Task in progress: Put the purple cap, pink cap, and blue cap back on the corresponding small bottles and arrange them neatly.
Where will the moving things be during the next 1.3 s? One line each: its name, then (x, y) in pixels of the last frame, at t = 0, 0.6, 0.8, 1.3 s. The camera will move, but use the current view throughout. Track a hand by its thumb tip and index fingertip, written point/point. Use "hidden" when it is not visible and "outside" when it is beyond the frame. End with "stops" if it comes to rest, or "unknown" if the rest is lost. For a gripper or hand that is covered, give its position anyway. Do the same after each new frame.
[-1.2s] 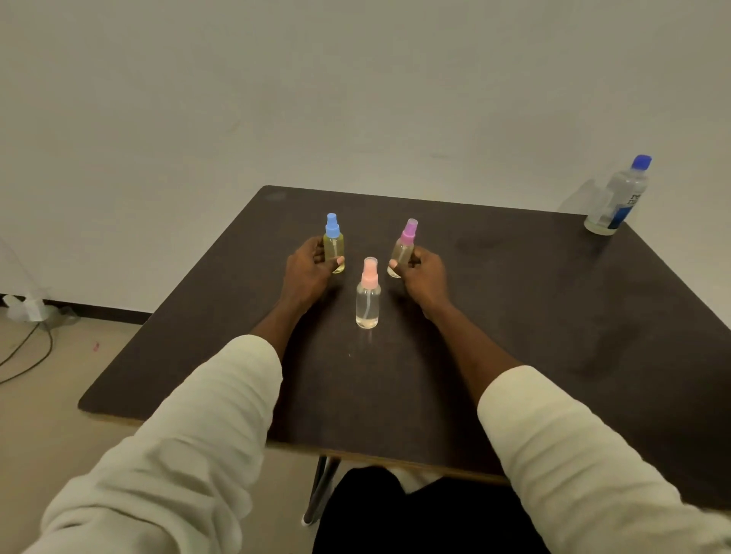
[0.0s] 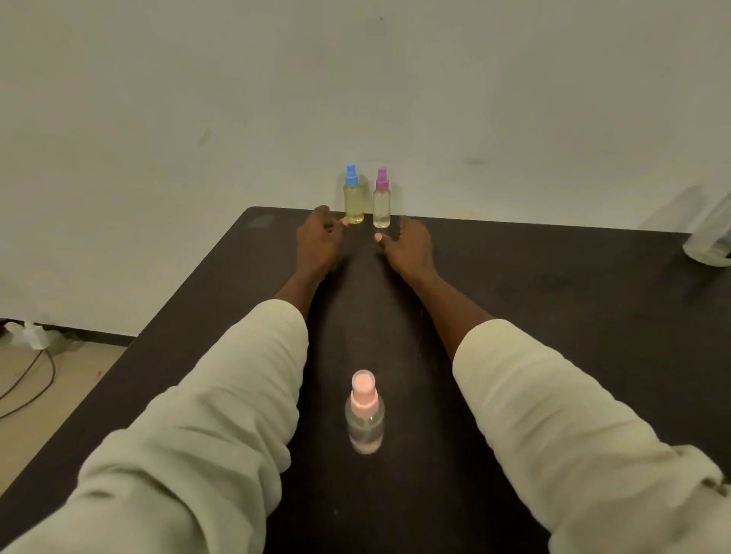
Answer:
small clear spray bottle with pink cap: (365, 415) (365, 415) (367, 415) (317, 260)
left hand: (346, 219)/(331, 212) (344, 452)/(355, 404) (384, 476)/(362, 415) (327, 277)/(311, 256)
right hand: (379, 235)/(398, 226) (419, 385)/(406, 366) (425, 415)/(408, 392) (428, 314)/(411, 304)

